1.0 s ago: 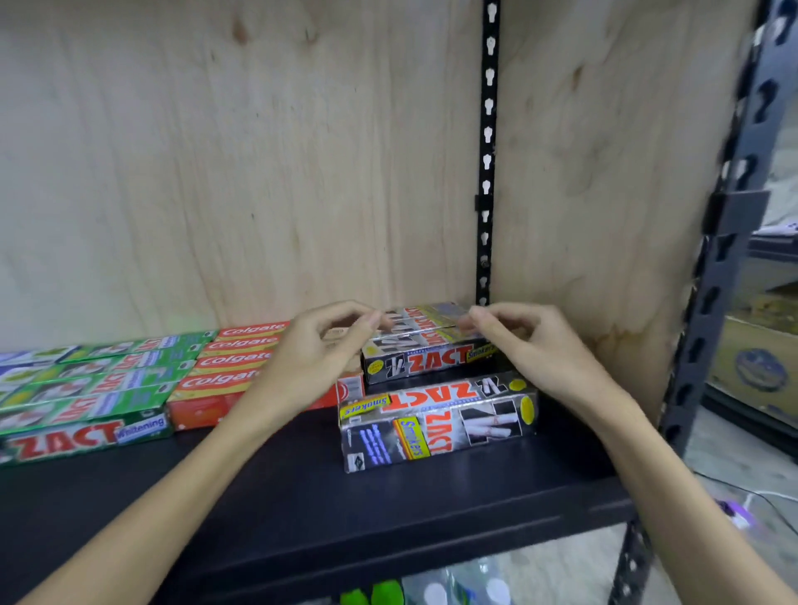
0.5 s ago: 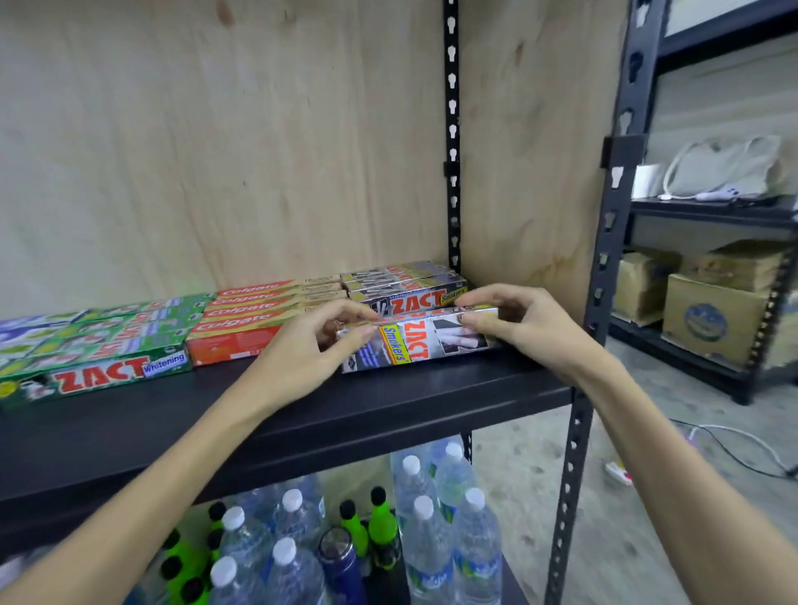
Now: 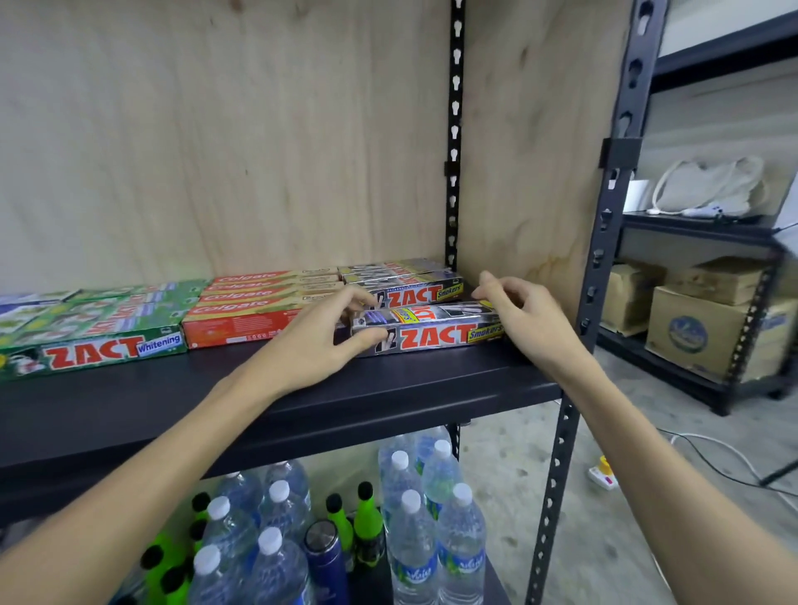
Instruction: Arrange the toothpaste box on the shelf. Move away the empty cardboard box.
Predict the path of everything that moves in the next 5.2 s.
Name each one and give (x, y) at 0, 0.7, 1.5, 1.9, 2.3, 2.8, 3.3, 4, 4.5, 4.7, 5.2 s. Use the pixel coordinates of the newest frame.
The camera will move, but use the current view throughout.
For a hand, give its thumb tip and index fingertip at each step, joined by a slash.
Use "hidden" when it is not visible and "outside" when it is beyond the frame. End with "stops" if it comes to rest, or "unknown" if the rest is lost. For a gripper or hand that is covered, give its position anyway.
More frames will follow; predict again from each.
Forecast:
silver and black ZACT toothpaste box: (426, 329) (428, 349) (423, 307) (414, 305) (412, 305) (413, 305) (413, 305) hidden hidden hidden hidden
left hand: (385, 332)/(380, 307) (432, 373)/(423, 340) (396, 314)/(385, 286) (380, 310)/(356, 282) (379, 311)/(347, 274) (362, 351)/(329, 290) outside outside outside outside unknown
right hand: (485, 273)/(474, 298) (470, 382)/(431, 384) (448, 313)/(468, 283) (429, 306)/(459, 270) (429, 305)/(462, 264) (444, 346)/(475, 299) outside outside outside outside outside

